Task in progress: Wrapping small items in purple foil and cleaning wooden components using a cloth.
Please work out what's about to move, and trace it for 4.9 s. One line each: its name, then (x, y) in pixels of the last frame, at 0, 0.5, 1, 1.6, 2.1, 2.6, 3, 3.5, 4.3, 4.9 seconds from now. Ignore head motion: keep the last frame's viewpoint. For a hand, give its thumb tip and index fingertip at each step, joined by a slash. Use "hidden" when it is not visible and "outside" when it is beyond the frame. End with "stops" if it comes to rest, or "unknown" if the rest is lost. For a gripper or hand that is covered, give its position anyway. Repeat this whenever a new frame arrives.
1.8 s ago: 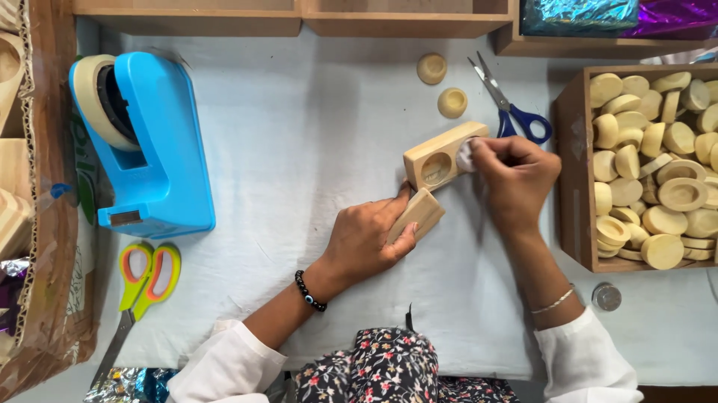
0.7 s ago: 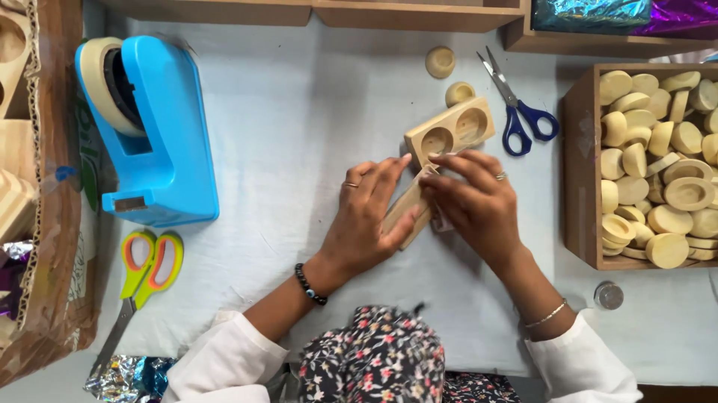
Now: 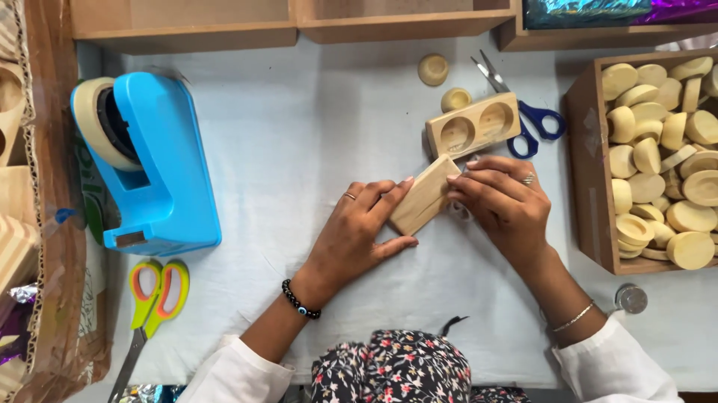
wooden two-hole box with swivel lid: (444, 168) (445, 162) (446, 161) (445, 161) (450, 159) (449, 162) (447, 160) (446, 150) (460, 142) (460, 149)
small white cloth: (460, 209) (460, 209) (460, 209) (460, 209) (460, 209) (464, 196) (467, 185) (471, 172) (433, 203) (491, 180)
left hand: (413, 247)/(411, 181) (415, 243)/(409, 174) (418, 242)/(407, 176) (416, 243)/(408, 176) (411, 241)/(409, 176) (414, 242)/(410, 176) (415, 238)/(407, 179) (405, 220)/(387, 169) (400, 207)/(408, 165) (348, 171)/(414, 174)
right hand: (449, 191)/(454, 176) (445, 195)/(452, 177) (455, 194)/(461, 169) (445, 200)/(445, 188) (428, 232)/(420, 218) (438, 231)/(428, 222) (442, 226)/(438, 221) (463, 209)/(446, 177) (437, 234)/(427, 216) (487, 218)/(502, 181)

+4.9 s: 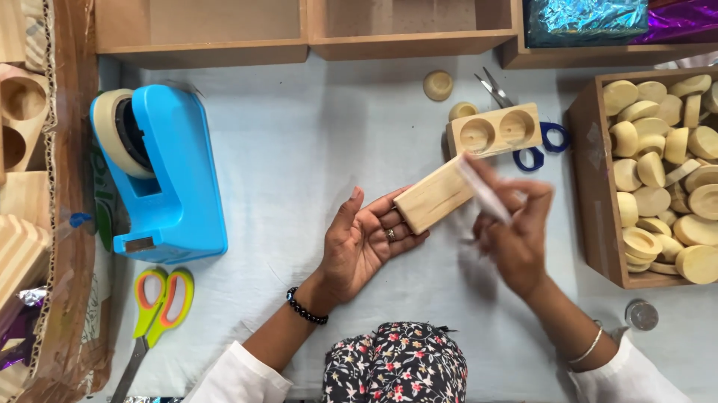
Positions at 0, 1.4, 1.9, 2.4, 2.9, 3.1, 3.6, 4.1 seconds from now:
wooden two-hole box with swivel lid: (460, 166) (464, 167) (457, 165) (451, 141) (404, 134) (447, 176) (448, 183) (437, 176)
small white cloth: (486, 193) (425, 217) (435, 223) (464, 172) (504, 151) (522, 150) (501, 163) (472, 186)
left hand: (352, 186)/(416, 190) (359, 187)/(423, 191) (348, 179)/(415, 179) (373, 197)/(397, 174) (368, 194)/(380, 198) (379, 206)/(380, 201) (391, 218)/(377, 222) (383, 206)/(371, 218)
right hand: (487, 232)/(501, 196) (429, 247)/(406, 229) (439, 246)/(408, 240) (473, 205)/(462, 174) (508, 175)/(511, 141) (520, 169)/(520, 139) (500, 177)/(496, 152) (459, 202)/(452, 176)

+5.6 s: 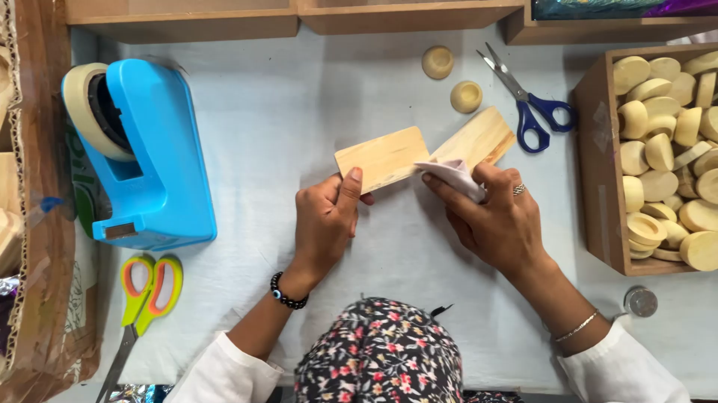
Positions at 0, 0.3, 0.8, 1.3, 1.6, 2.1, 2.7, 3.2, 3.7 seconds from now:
small white cloth: (451, 178) (458, 190) (519, 143) (511, 129) (501, 131) (497, 133) (493, 132) (501, 135) (493, 135)
small round wooden cup: (438, 63) (438, 63) (438, 63) (438, 63) (438, 63) (456, 51) (441, 147) (441, 154) hidden
small round wooden cup: (466, 96) (466, 96) (466, 96) (466, 96) (466, 96) (466, 96) (466, 96) (476, 85) (459, 151)
left hand: (356, 169)/(366, 207) (343, 166)/(355, 207) (343, 172)/(350, 206) (302, 161)/(335, 133) (413, 134)/(439, 109) (457, 75)/(468, 45) (453, 163)/(466, 126) (483, 101)/(504, 77) (484, 169)/(498, 135)
right hand: (450, 199)/(429, 178) (467, 207)/(451, 196) (507, 166)/(504, 151) (499, 162)/(500, 134) (496, 168)/(492, 137) stops

